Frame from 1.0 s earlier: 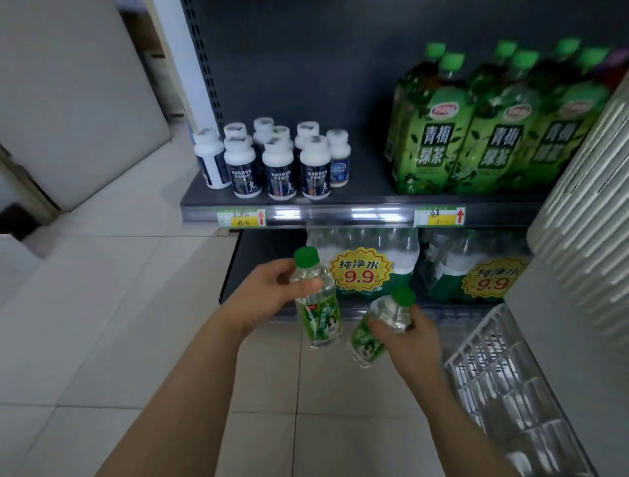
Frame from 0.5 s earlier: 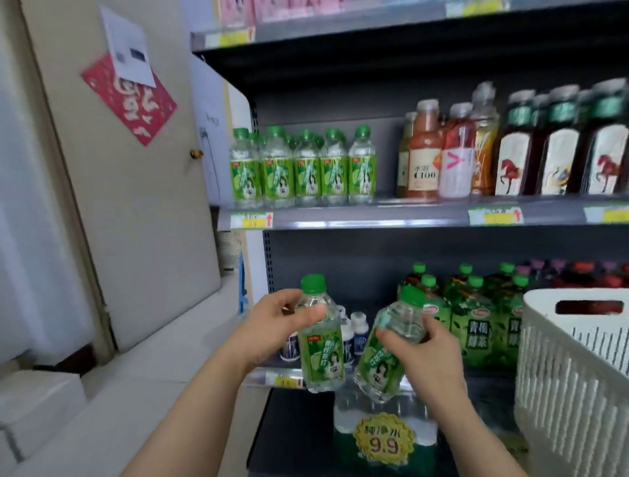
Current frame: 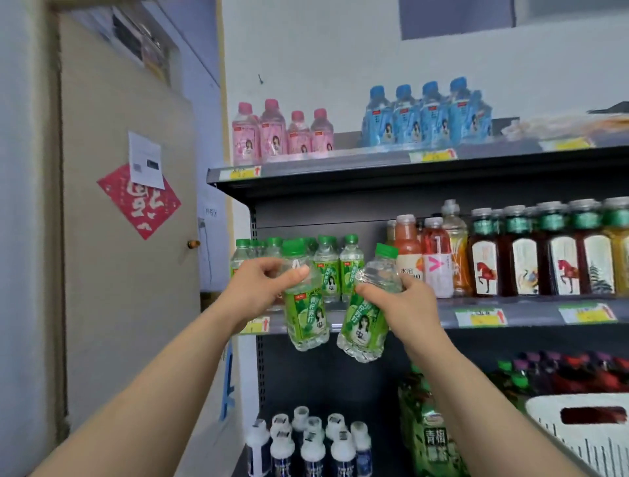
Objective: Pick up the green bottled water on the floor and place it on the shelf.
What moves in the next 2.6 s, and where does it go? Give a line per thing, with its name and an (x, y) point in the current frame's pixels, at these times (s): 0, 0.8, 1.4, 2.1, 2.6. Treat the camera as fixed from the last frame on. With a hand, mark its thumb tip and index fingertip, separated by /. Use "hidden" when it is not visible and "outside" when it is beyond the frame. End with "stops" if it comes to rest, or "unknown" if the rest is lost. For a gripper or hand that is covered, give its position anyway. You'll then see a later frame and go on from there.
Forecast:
clear water bottle with green cap and label: (304, 296) (306, 267) (303, 273) stops
clear water bottle with green cap and label: (370, 305) (363, 254) (361, 250) (347, 250) (330, 271)
left hand: (308, 270)/(290, 263) (315, 248)/(305, 225) (310, 247)/(304, 233) (299, 231)/(298, 217) (278, 246)/(281, 236)
right hand: (356, 285)/(378, 289) (351, 240)/(361, 238) (352, 237)/(361, 235) (336, 245)/(350, 230) (320, 268)/(335, 249)

